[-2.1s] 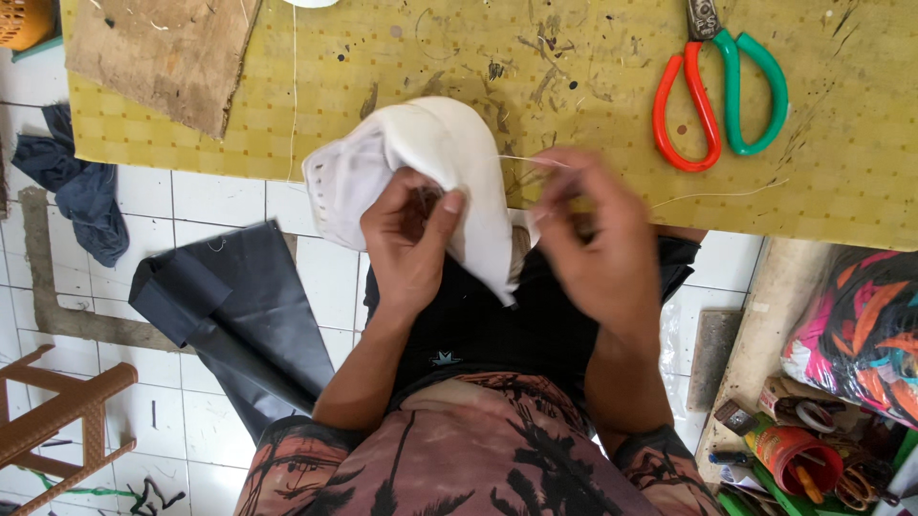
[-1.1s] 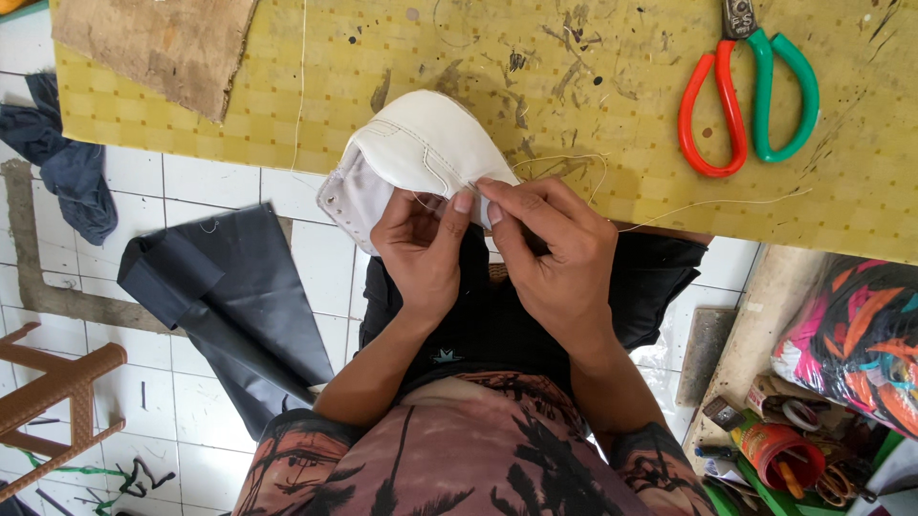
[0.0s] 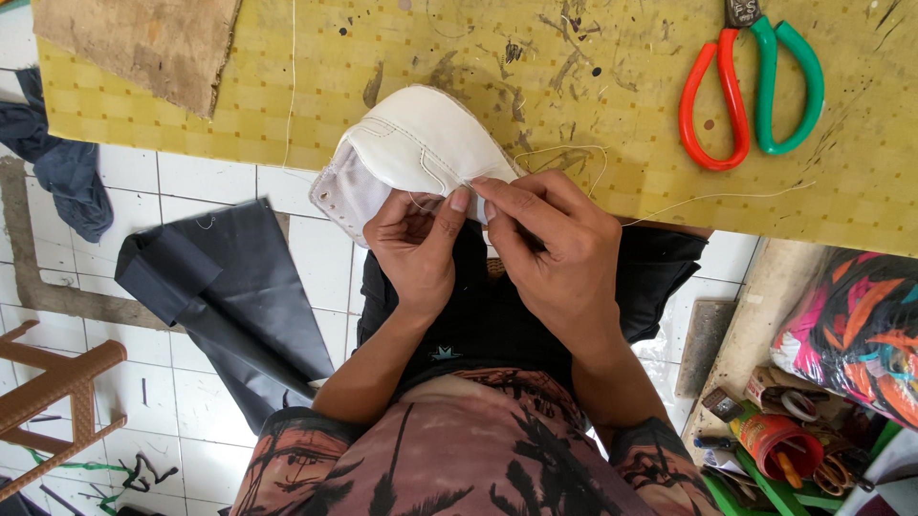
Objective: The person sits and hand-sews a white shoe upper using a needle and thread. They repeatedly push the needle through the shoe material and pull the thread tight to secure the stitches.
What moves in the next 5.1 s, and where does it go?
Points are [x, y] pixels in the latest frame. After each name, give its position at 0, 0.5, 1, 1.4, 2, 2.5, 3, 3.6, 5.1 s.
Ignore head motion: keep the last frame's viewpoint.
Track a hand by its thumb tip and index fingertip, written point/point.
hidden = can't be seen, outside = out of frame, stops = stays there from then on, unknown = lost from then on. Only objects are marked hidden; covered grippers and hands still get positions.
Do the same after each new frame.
white leather shoe upper: [419, 142] [427, 141] [459, 168] [475, 119] outside outside outside outside [521, 25]
sewing awl needle with dark handle: [524, 235] [518, 236] [560, 271] [590, 199] [585, 42] [607, 55] [603, 61] [580, 69] [639, 68]
white sewing thread: [574, 146] [573, 146] [574, 155] [487, 178] [368, 211] [409, 189] [405, 192] [504, 55] [555, 87]
left hand: [464, 197]/[450, 192] [470, 198]/[456, 208] [492, 239]/[501, 239] [490, 197]/[485, 224] [512, 28]/[507, 24] [512, 52]/[505, 57] [507, 62]/[507, 60] [508, 63]/[518, 73] [522, 95]/[475, 121]
right hand: [495, 194]/[471, 185] [494, 198]/[475, 184] [528, 228]/[510, 224] [539, 182]/[535, 179] [546, 45]/[539, 54] [564, 48]/[554, 51] [560, 54]/[555, 59] [551, 65]/[547, 74] [588, 79]/[568, 92]

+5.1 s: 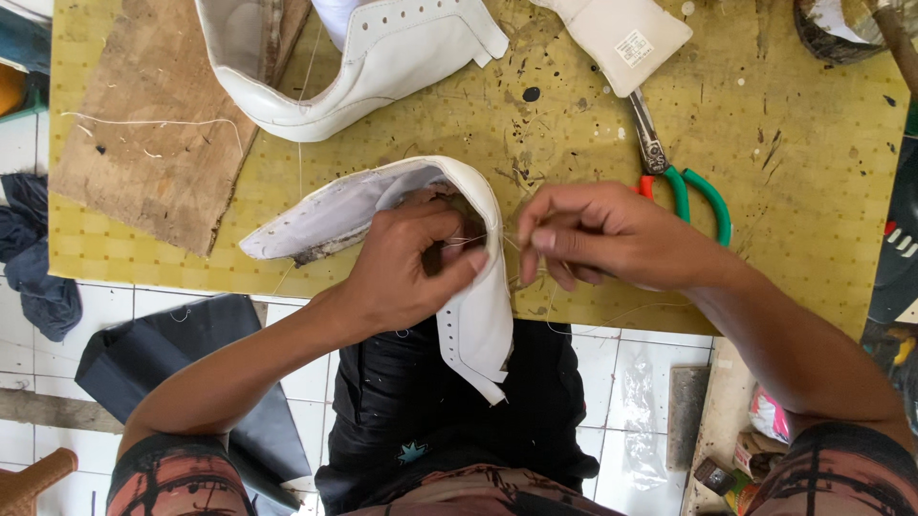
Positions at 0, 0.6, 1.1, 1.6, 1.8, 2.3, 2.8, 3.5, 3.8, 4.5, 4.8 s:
white leather shoe upper: [478, 193] [472, 187] [474, 186] [469, 187] [472, 186] [475, 190] [477, 197] [483, 201] [481, 200] [478, 202] [459, 199]
sewing awl needle with dark handle: [574, 229] hidden hidden hidden hidden hidden hidden [562, 261] [559, 258] hidden hidden
white sewing thread: [509, 241] [507, 206] [502, 219] [496, 225] [502, 223] [581, 191] [501, 241] [503, 249] [501, 247] [515, 212] [510, 215]
left hand: [482, 247]/[445, 265] [476, 257]/[433, 262] [481, 256]/[434, 259] [478, 259]/[438, 261] [479, 261]/[436, 262] [433, 204]/[442, 238] [447, 221]/[454, 210] [483, 247]/[486, 250] [480, 245]/[482, 244] [508, 287]/[472, 253] [471, 263]/[458, 244]
right hand: [534, 237]/[520, 244] [533, 286]/[495, 247] [537, 276]/[498, 231] [498, 231]/[507, 159] [516, 216]/[518, 187] [773, 115]/[757, 55] [505, 258]/[501, 240] [508, 257]/[504, 253] [505, 256]/[500, 254] [549, 224]/[521, 191] [535, 273]/[502, 237]

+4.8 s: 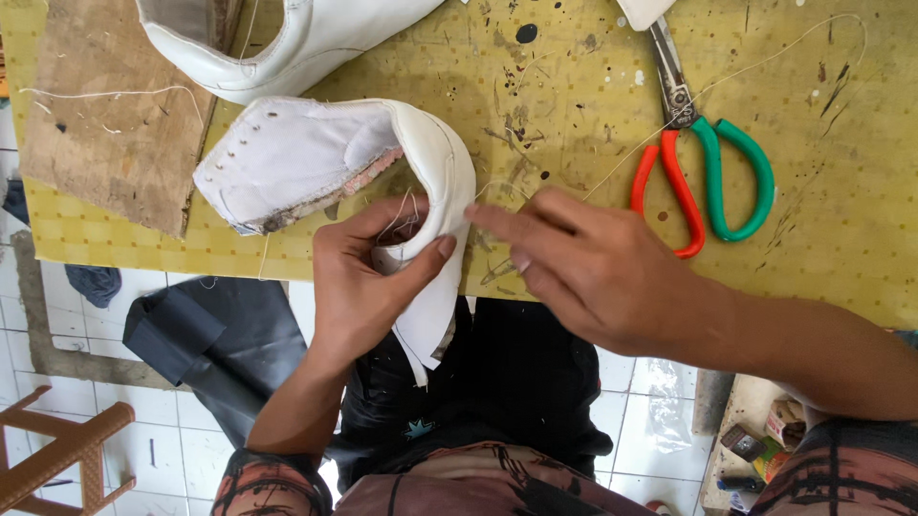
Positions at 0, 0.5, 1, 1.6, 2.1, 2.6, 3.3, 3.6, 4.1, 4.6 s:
white leather shoe upper: [435, 165] [435, 170] [437, 174] [438, 172] [433, 170] [443, 182] stops
white sewing thread: [495, 182] [503, 194] [505, 195] [504, 191] [489, 201] [498, 203] stops
left hand: [451, 240]/[437, 217] [449, 249]/[430, 225] [450, 243]/[432, 230] [452, 243]/[434, 235] [446, 243]/[426, 228] [456, 254]/[435, 246] [453, 251]/[436, 247] stops
right hand: [517, 254]/[476, 212] [496, 242]/[464, 216] [500, 244]/[465, 220] [498, 243]/[463, 221] [503, 243]/[465, 222] [497, 250]/[463, 235] [490, 256]/[463, 239] [495, 253]/[468, 235] stops

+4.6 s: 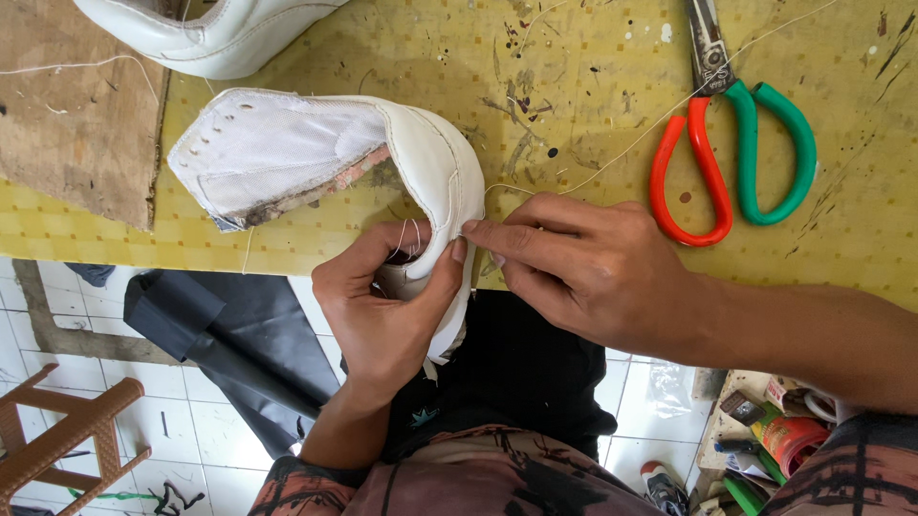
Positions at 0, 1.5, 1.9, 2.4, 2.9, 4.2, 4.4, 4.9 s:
white leather shoe upper: [435, 165] [462, 170] [459, 172] [460, 181] [459, 179] [471, 173] stops
white sewing thread: [506, 185] [510, 185] [431, 251] [445, 228] [506, 233] [536, 244] [536, 249] [523, 244]
left hand: [458, 240]/[437, 244] [447, 257]/[439, 213] [388, 261]/[402, 271] [465, 236]/[454, 263] [427, 234]/[448, 241] [484, 278]/[430, 270] [486, 277]/[425, 272] [485, 277]/[418, 273]
right hand: [500, 246]/[466, 230] [503, 236]/[497, 242] [506, 242]/[495, 243] [505, 253]/[501, 247] [547, 237]/[537, 238] [583, 254]/[578, 269] [579, 262]/[578, 272] [540, 258]/[539, 270]

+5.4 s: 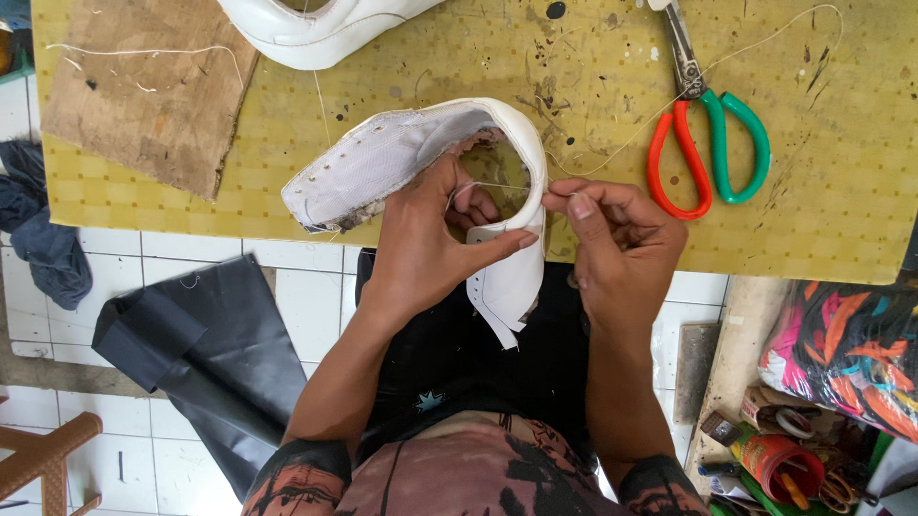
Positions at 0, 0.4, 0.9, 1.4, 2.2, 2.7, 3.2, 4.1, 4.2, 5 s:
white leather shoe upper: [516, 140] [517, 142] [515, 141] [515, 142] [509, 147] [508, 151] [504, 152] [500, 154] [492, 157] [488, 155]
white sewing thread: [542, 192] [553, 214] [550, 179] [562, 221] [493, 202] [489, 186] [487, 194] [483, 202] [470, 208] [465, 209]
left hand: [532, 239]/[461, 216] [523, 233]/[458, 207] [519, 237]/[463, 211] [519, 225]/[449, 238] [428, 177]/[445, 190] [507, 201]/[508, 207] [480, 204]/[497, 216] [513, 221]/[496, 207] [506, 227]/[489, 210] [501, 221]/[486, 208]
right hand: [579, 196]/[571, 204] [585, 212]/[577, 196] [554, 188]/[559, 149] [651, 344]/[641, 335] [514, 228]/[540, 200] [512, 227]/[536, 201] [510, 228]/[532, 200] [564, 257]/[545, 214] [548, 245]/[532, 213] [534, 229]/[523, 203]

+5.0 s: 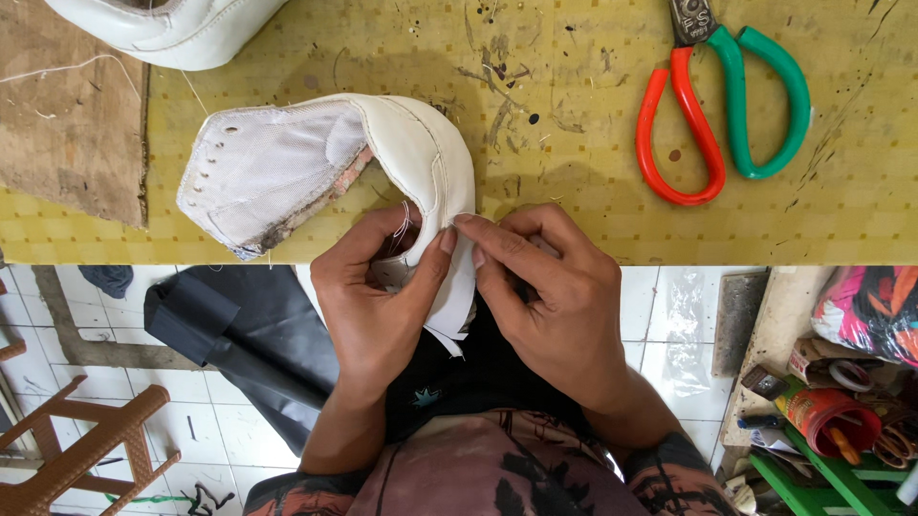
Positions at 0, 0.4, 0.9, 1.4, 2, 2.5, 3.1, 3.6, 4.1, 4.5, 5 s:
sewing awl needle with dark handle: hidden hidden hidden hidden [517, 263] [500, 253] [518, 236] [519, 233] [509, 238] [510, 241] [515, 250]
white sewing thread: [402, 225] [404, 224] [405, 226] [403, 226] [409, 223] [407, 219] [369, 218] [364, 203] [421, 213] [419, 202] [419, 215]
left hand: [447, 234]/[428, 220] [448, 234]/[429, 220] [448, 234]/[431, 223] [449, 234]/[432, 225] [452, 232]/[437, 220] [446, 232]/[433, 214] [391, 228]/[390, 219] [393, 225]/[395, 236] [436, 224]/[443, 230] [440, 219]/[445, 221] [436, 232]/[439, 231]
right hand: [485, 244]/[464, 217] [484, 240]/[465, 216] [484, 241]/[463, 214] [487, 241]/[463, 215] [481, 225]/[459, 220] [466, 220]/[455, 223] [468, 228]/[455, 227] [481, 226]/[467, 227] [480, 229]/[474, 234] [472, 228]/[467, 235] [472, 224]/[465, 230]

